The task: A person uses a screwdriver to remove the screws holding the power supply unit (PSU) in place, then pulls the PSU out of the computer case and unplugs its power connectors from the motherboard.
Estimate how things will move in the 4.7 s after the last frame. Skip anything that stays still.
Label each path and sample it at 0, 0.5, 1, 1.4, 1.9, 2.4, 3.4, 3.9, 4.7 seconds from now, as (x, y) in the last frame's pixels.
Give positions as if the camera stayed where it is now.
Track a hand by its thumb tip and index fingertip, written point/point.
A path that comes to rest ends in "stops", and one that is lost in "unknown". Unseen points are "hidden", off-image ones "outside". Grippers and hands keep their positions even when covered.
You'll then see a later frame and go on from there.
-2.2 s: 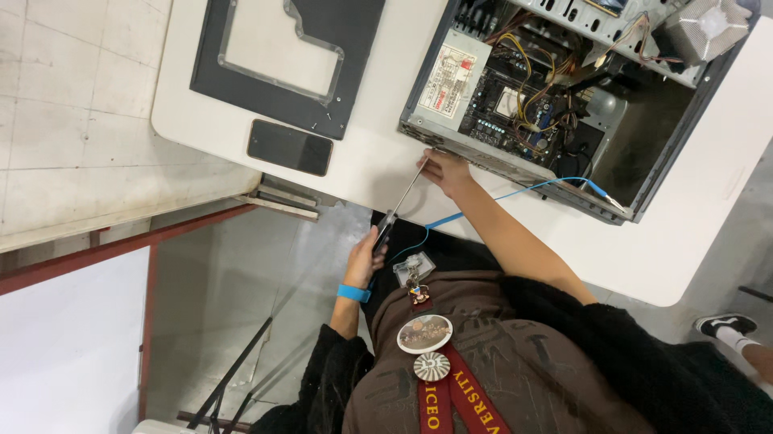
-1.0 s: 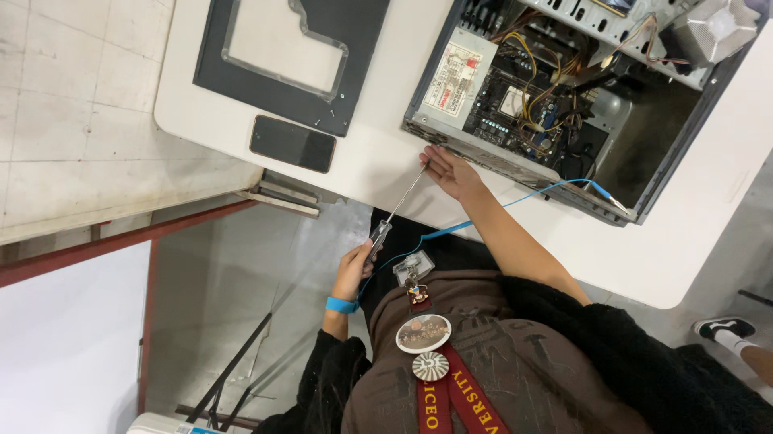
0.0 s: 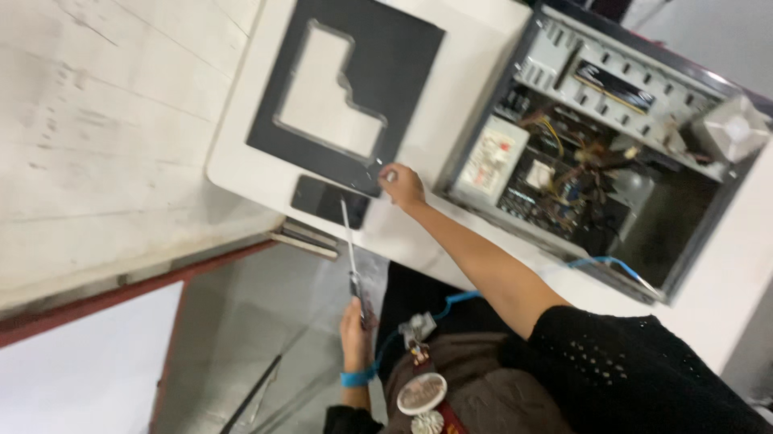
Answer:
black-handled screwdriver: (354, 265) (390, 260) (404, 247) (404, 249) (396, 241) (416, 179) (457, 150) stops
left hand: (356, 307)/(373, 312) (389, 295)/(376, 308) (400, 277)/(387, 296) (405, 279)/(391, 299) (399, 276)/(397, 283) (411, 219)/(394, 213) (482, 175)/(463, 148) (479, 171)/(459, 147) (485, 185)/(460, 153)
right hand: (378, 183)/(378, 181) (414, 227)/(411, 226) (518, 196)/(501, 200) (480, 167)/(506, 122) (482, 168)/(507, 127) (480, 154)/(519, 136) (493, 144)/(526, 128) (503, 140)/(525, 120) (521, 150)/(540, 122)

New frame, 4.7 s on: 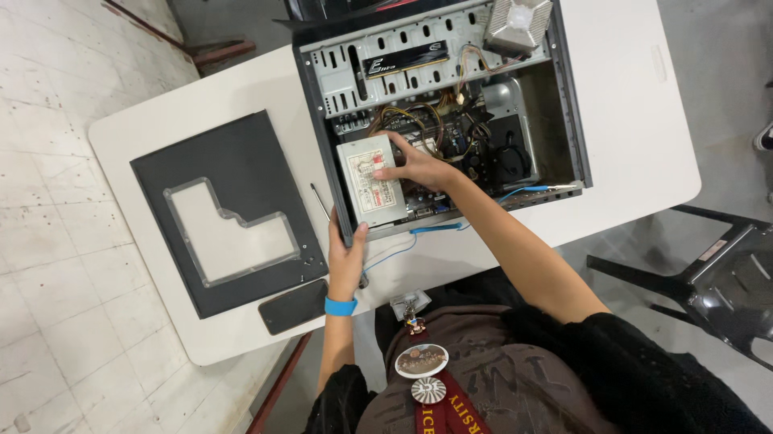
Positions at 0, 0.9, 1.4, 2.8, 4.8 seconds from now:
grey power supply unit with cables: (373, 181) (395, 151) (395, 116) (372, 310) (365, 303)
left hand: (369, 229)/(336, 212) (433, 177)/(354, 143) (458, 138)/(358, 89) (393, 347)/(326, 298) (382, 330)/(305, 287)
right hand: (371, 180)/(371, 138) (413, 116)/(401, 139) (464, 101)/(426, 143) (418, 148)/(413, 130) (423, 106)/(424, 96)

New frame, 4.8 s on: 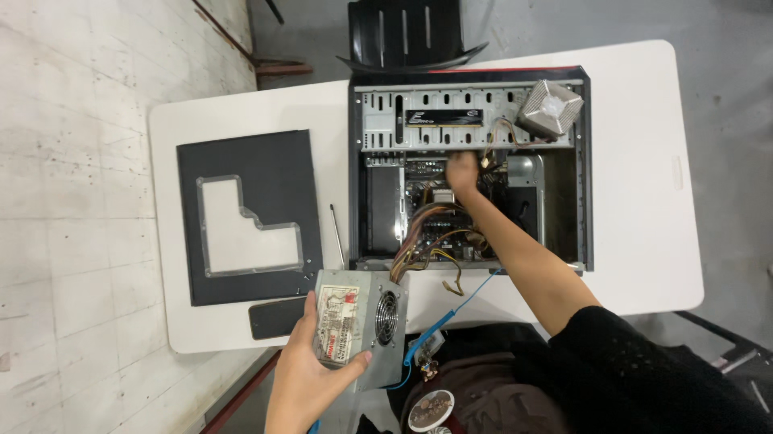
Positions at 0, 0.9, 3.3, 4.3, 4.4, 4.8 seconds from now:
grey power supply unit with cables: (359, 327) (359, 325) (358, 328) (355, 317) (355, 311) (355, 279)
left hand: (369, 357)/(307, 297) (372, 360)/(311, 301) (367, 360)/(307, 302) (365, 356)/(306, 289) (366, 353)/(308, 285) (374, 332)/(309, 250)
right hand: (455, 158)/(458, 150) (492, 194)/(507, 190) (441, 125)/(434, 125) (457, 199)/(456, 178) (455, 215)/(448, 200) (455, 232)/(455, 187)

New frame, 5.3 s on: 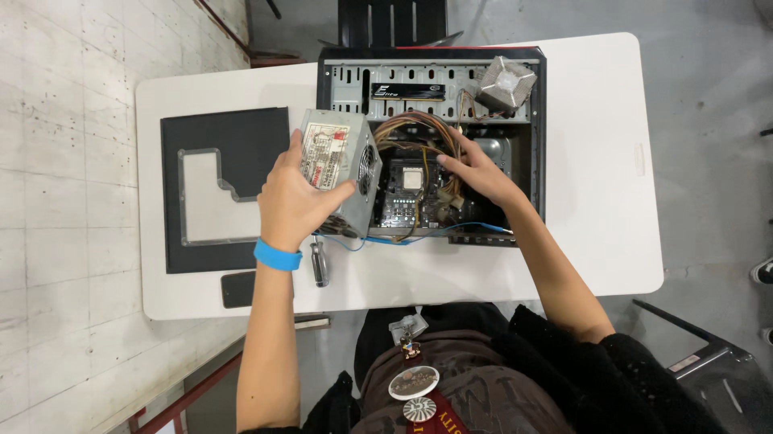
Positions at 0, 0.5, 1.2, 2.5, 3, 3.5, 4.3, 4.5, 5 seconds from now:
grey power supply unit with cables: (338, 169) (351, 167) (357, 177) (346, 195) stops
left hand: (355, 189)/(296, 139) (377, 190)/(321, 149) (380, 203)/(354, 177) (449, 128)/(447, 132) (409, 95)/(424, 83) (414, 109)/(427, 98) (433, 138)/(434, 138) (416, 142)/(419, 146) (407, 173)/(406, 168)
right hand: (441, 163)/(452, 135) (437, 167)/(435, 150) (413, 180)/(414, 169) (486, 94)/(473, 95) (505, 104)/(510, 102) (523, 118)/(518, 125) (519, 115)/(510, 86) (487, 111)/(482, 104) (470, 174)/(465, 174)

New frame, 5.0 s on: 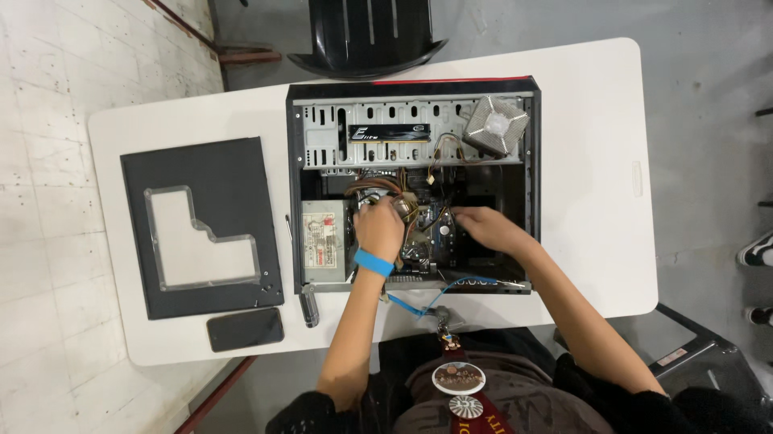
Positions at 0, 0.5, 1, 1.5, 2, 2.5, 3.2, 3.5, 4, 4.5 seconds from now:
grey power supply unit with cables: (325, 241) (325, 241) (325, 241) (325, 241) (325, 241) (325, 241) (324, 242) (322, 238) (324, 236) (345, 236)
left hand: (390, 216)/(389, 208) (390, 201)/(385, 180) (424, 156)/(417, 149) (417, 137)/(424, 137) (415, 164)/(408, 172) (392, 214)/(395, 205) (343, 276)/(322, 219) (349, 269)/(319, 225) (351, 257)/(317, 219) (372, 266)/(344, 223)
right hand: (458, 219)/(453, 215) (388, 167)/(389, 162) (415, 170)/(412, 172) (480, 156)/(476, 154) (482, 155)/(473, 151) (463, 221)/(458, 209) (400, 211)/(406, 199) (363, 232)/(367, 196) (338, 212)/(354, 202) (341, 210)/(359, 207)

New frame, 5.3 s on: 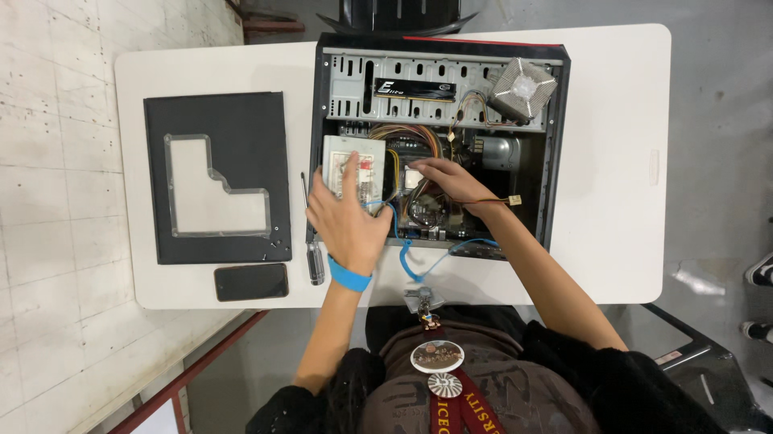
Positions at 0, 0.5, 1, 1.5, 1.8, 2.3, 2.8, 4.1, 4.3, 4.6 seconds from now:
grey power supply unit with cables: (354, 178) (357, 170) (346, 170) (347, 179) (361, 180) (358, 181) (376, 180) (159, 202) (164, 214) (165, 229)
left hand: (384, 214)/(354, 160) (389, 209)/(361, 154) (378, 216)/(348, 148) (385, 238)/(346, 164) (400, 237)/(362, 172) (410, 250)/(421, 238) (388, 290)/(353, 275) (281, 307)/(204, 300) (315, 326)/(285, 307) outside/(190, 393)
right hand: (419, 168)/(414, 167) (408, 190)/(401, 174) (421, 183)/(408, 170) (388, 147)/(357, 165) (383, 160)/(361, 160) (372, 179)/(347, 182) (378, 173)/(357, 181) (556, 222)/(518, 254) (455, 227)/(412, 192) (477, 206)/(447, 203)

